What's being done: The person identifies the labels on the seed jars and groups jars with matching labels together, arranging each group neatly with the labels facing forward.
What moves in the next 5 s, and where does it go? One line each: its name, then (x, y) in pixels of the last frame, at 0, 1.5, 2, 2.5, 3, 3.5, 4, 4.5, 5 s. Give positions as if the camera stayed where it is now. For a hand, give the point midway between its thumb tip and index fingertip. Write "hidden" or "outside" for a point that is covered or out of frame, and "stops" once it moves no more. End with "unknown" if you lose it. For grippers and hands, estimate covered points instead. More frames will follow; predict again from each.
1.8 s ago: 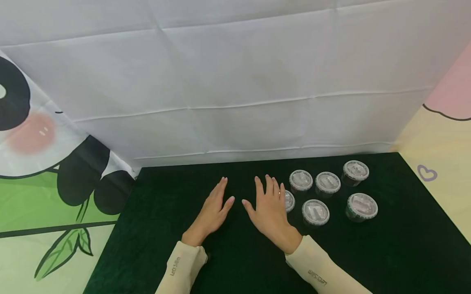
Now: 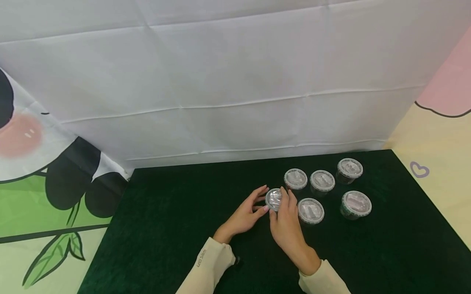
seed jar with teal label: (274, 202) (258, 210) (252, 211) (248, 210) stops
left hand: (261, 195) (245, 200) (241, 201) (237, 200) stops
right hand: (269, 199) (258, 200) (255, 201) (251, 205) (250, 204) stops

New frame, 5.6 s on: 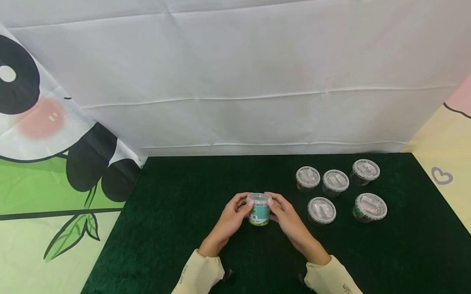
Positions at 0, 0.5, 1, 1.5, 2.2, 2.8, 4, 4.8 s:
seed jar with teal label: (259, 209) (256, 206) (256, 207) (257, 209) (244, 205) (222, 195) (209, 180) (207, 177)
left hand: (246, 196) (243, 195) (245, 198) (243, 195) (232, 193) (210, 185) (196, 173) (195, 172)
right hand: (262, 196) (260, 195) (258, 197) (259, 197) (245, 193) (222, 184) (207, 171) (205, 171)

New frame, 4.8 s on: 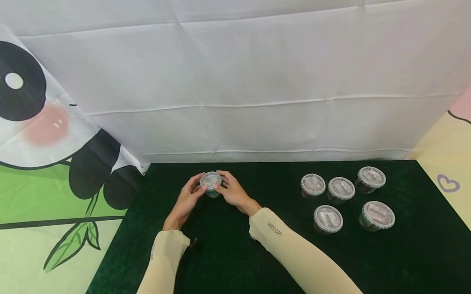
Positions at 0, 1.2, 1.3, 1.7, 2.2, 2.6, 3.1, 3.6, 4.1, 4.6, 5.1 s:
left hand: (199, 179) (200, 181) (200, 180) (194, 179) (195, 180) (215, 187) (235, 197) (246, 202) (259, 206) (274, 211) (287, 216)
right hand: (209, 177) (211, 179) (211, 179) (213, 178) (224, 182) (237, 186) (255, 191) (272, 195) (291, 200) (313, 204) (331, 209)

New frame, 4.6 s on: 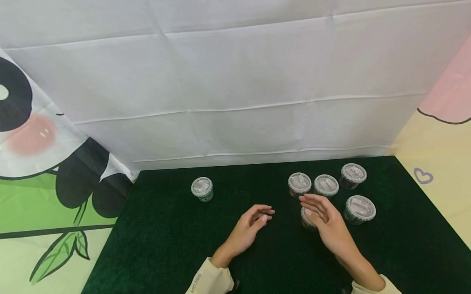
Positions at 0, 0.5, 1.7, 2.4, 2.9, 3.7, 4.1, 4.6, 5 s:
seed jar with red label: (310, 217) (310, 217) (314, 216) (313, 216) (301, 220) (277, 218) (270, 216) (267, 215) (265, 216)
left hand: (263, 210) (276, 214) (297, 216) (298, 216) (286, 214) (265, 209) (259, 208) (257, 208) (252, 206)
right hand: (299, 200) (316, 204) (313, 216) (311, 214) (299, 215) (276, 211) (270, 210) (266, 209) (265, 206)

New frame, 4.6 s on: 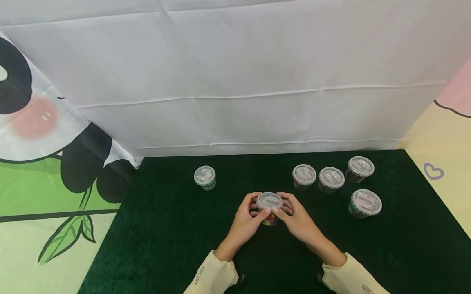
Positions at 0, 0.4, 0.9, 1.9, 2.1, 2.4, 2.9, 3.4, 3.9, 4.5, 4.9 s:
seed jar with red label: (269, 207) (268, 208) (261, 207) (254, 204) (252, 204) (249, 203) (245, 199) (245, 199) (243, 199) (240, 192) (237, 186)
left hand: (259, 199) (255, 198) (250, 196) (242, 194) (239, 194) (238, 192) (234, 189) (232, 189) (231, 186) (228, 183) (228, 179)
right hand: (269, 201) (268, 198) (262, 196) (254, 193) (253, 192) (251, 190) (247, 189) (246, 188) (244, 185) (240, 181) (237, 178)

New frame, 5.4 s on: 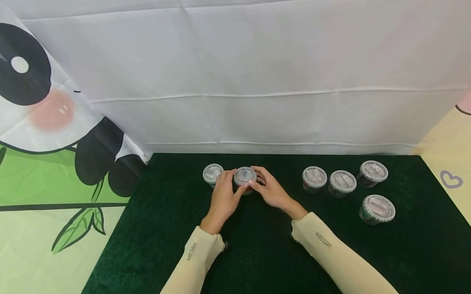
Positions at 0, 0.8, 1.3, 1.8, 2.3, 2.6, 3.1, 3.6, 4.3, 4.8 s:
left hand: (236, 177) (232, 174) (232, 174) (244, 177) (259, 182) (266, 184) (276, 183) (283, 183) (290, 181) (292, 179)
right hand: (244, 174) (238, 171) (239, 171) (253, 170) (269, 179) (279, 186) (292, 192) (303, 196) (311, 194) (311, 190)

